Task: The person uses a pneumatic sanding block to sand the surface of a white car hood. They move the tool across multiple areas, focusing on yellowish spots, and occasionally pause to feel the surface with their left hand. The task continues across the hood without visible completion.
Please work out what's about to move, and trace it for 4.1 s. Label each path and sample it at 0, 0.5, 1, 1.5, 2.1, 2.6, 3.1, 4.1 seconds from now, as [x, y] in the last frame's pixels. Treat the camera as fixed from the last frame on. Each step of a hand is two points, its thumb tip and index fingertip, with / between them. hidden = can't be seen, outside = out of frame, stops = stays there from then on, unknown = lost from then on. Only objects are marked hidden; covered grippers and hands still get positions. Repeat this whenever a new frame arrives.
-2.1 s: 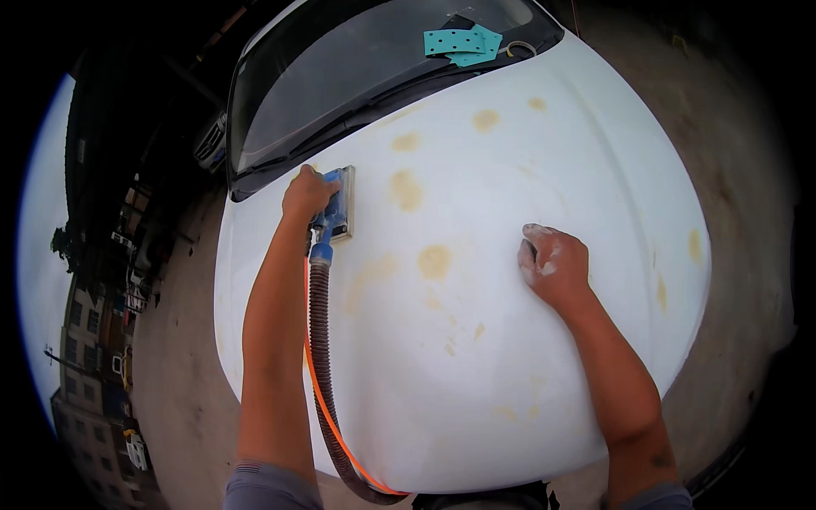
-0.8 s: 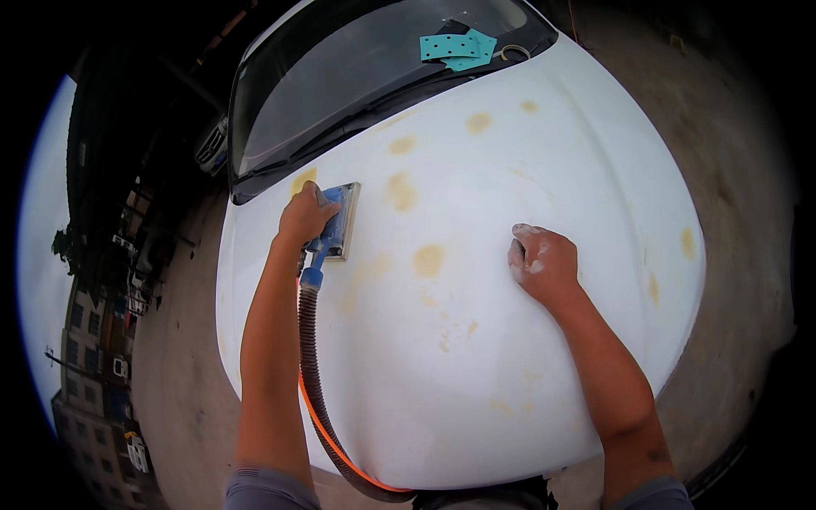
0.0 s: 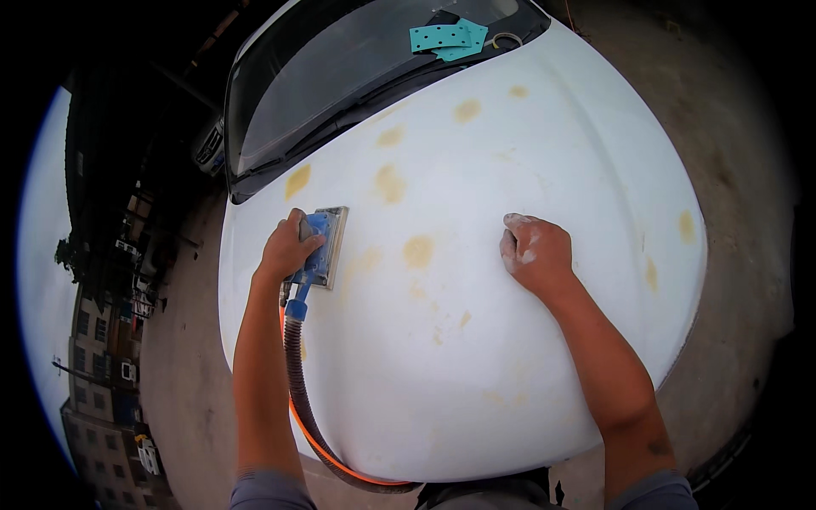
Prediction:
blue pneumatic sander with hose: [318, 249] [323, 260] [318, 253] [314, 257] [311, 265] [316, 271] [313, 214] [319, 242]
left hand: [320, 240]/[301, 221] [323, 250]/[304, 228] [318, 246]/[299, 225] [314, 251]/[296, 231] [311, 262]/[293, 241] [315, 266]/[297, 243] [316, 200]/[296, 190] [319, 235]/[299, 219]

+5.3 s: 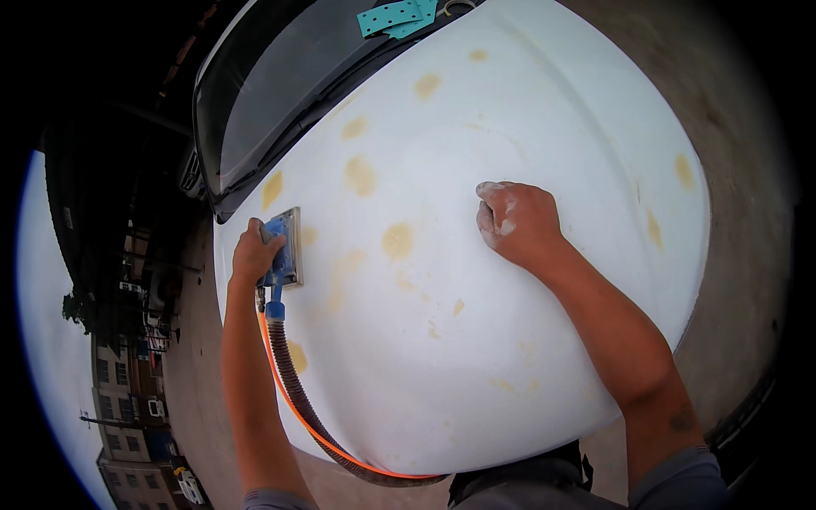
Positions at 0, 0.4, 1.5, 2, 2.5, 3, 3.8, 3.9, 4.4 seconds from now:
blue pneumatic sander with hose: [282, 247] [283, 248] [289, 246] [289, 251] [332, 287] [470, 331] [591, 485] [575, 471] [566, 481]
left hand: [284, 238]/[263, 231] [284, 234]/[263, 227] [290, 233]/[268, 226] [290, 240]/[267, 232] [335, 284]/[304, 258] [483, 372]/[433, 308] [354, 208]/[324, 183] [360, 241]/[330, 206] [341, 232]/[315, 199]
right hand: [490, 206]/[499, 211] [498, 212]/[503, 216] [499, 212]/[509, 218] [489, 213]/[497, 217] [484, 236]/[490, 216] [442, 411]/[476, 367] outside/[569, 502] outside/[554, 501] outside/[539, 503]

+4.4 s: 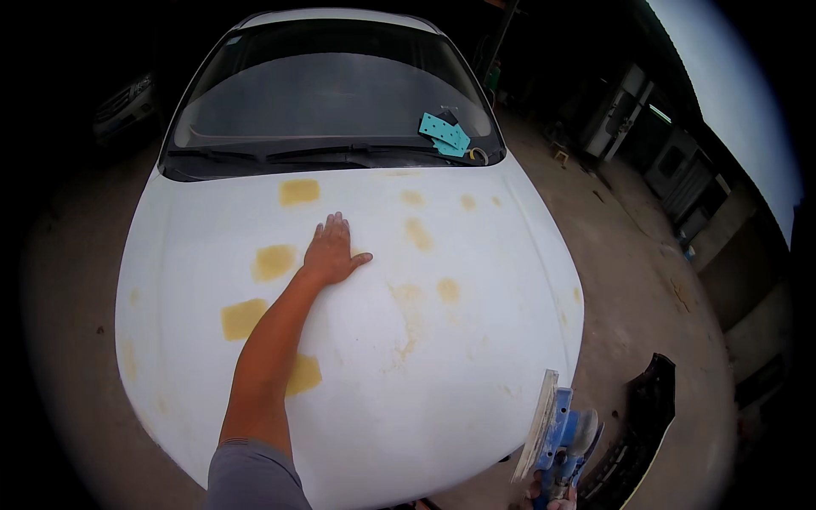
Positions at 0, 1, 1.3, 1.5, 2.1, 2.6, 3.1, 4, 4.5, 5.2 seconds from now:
blue pneumatic sander with hose: [561, 431] [405, 455] [338, 465] [296, 447] [314, 354] [302, 371] [302, 386] [316, 375] [333, 363] [335, 373]
left hand: [375, 265]/[352, 227] [389, 476]/[396, 456] [335, 481]/[341, 461] [287, 466]/[302, 446] [174, 376]/[162, 354] [169, 330]/[165, 306] [172, 295]/[171, 272] stops
right hand: [546, 491]/[541, 466] outside/[425, 476] [346, 495]/[392, 441] [293, 461]/[343, 411] [298, 360]/[341, 318] [289, 380]/[328, 338] [278, 389]/[336, 365] [299, 379]/[350, 345] [310, 361]/[366, 339] [313, 372]/[370, 349]

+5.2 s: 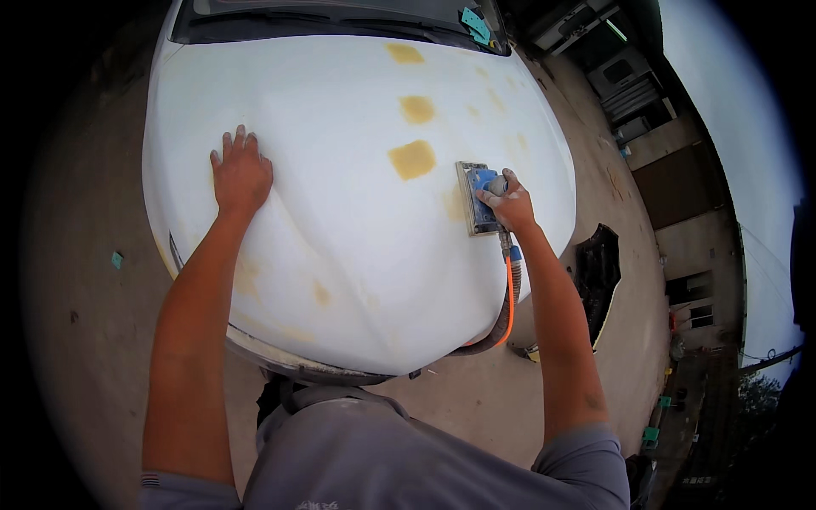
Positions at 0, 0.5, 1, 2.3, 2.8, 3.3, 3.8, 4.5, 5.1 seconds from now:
blue pneumatic sander with hose: [483, 196] [488, 193] [483, 203] [481, 199] [481, 204] [475, 204] [468, 203] [484, 184] [475, 187]
right hand: [474, 196]/[504, 176] [479, 189]/[510, 171] [473, 197]/[506, 181] [470, 197]/[501, 178] [473, 199]/[503, 176] [469, 202]/[499, 177] [467, 201]/[495, 175] [478, 175]/[508, 160] [472, 178]/[502, 163]

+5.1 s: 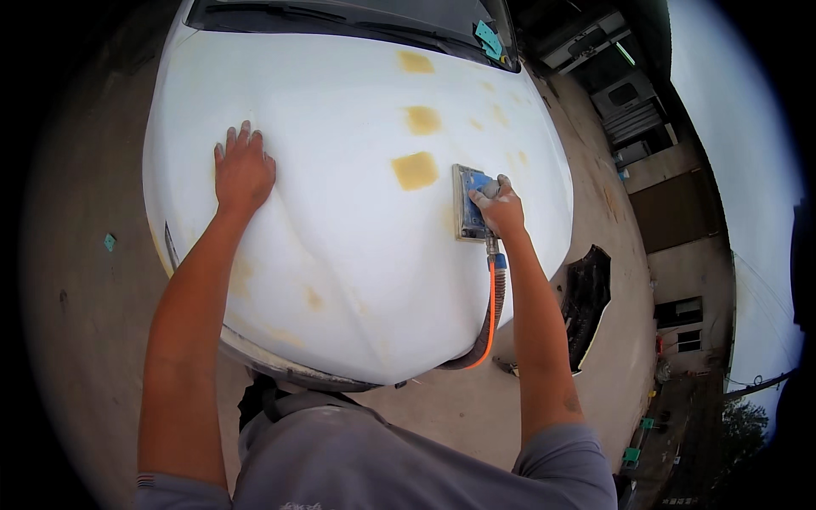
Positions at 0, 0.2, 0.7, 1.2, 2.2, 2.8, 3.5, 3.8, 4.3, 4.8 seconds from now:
blue pneumatic sander with hose: [476, 203] [470, 216] [470, 208] [469, 207] [468, 196] [482, 192] [463, 210] [473, 196] [456, 205] [463, 207]
left hand: [261, 156]/[253, 133] [260, 157]/[252, 134] [264, 155]/[255, 134] [266, 170]/[270, 173] [276, 169]/[274, 174] [274, 167]/[268, 174] [269, 163]/[261, 169] stops
right hand: [473, 194]/[504, 181] [466, 205]/[498, 190] [467, 198]/[497, 183] [469, 197]/[496, 179] [469, 190]/[494, 171] [479, 178]/[507, 167] [464, 200]/[496, 180] [466, 190]/[498, 176] [455, 194]/[488, 176] [460, 197]/[494, 179]

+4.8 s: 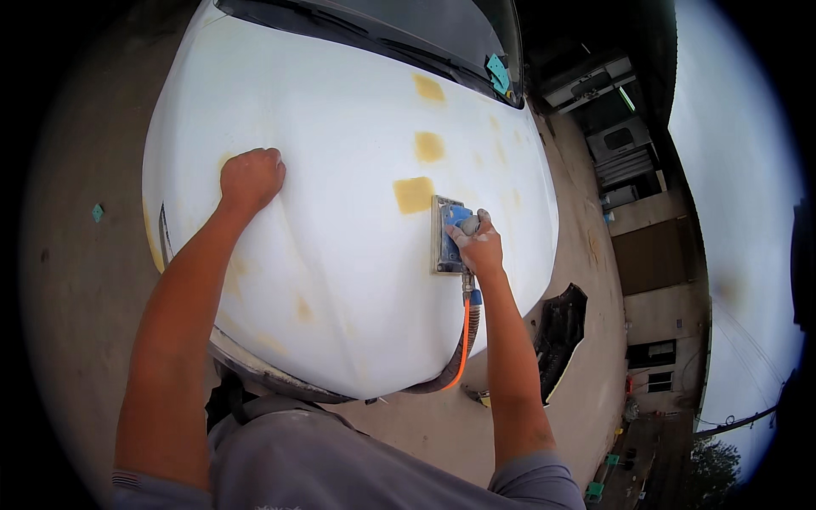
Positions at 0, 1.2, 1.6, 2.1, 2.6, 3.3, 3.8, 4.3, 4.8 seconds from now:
blue pneumatic sander with hose: [454, 235] [452, 236] [454, 250] [461, 244] [464, 236] [455, 240] [451, 266] [452, 262] [456, 267]
right hand: [452, 225]/[486, 211] [451, 230]/[483, 214] [451, 242]/[484, 225] [454, 242]/[487, 228] [454, 231]/[488, 221] [449, 230]/[485, 219] [446, 264]/[480, 244] [447, 260]/[481, 241] [449, 271]/[481, 250]

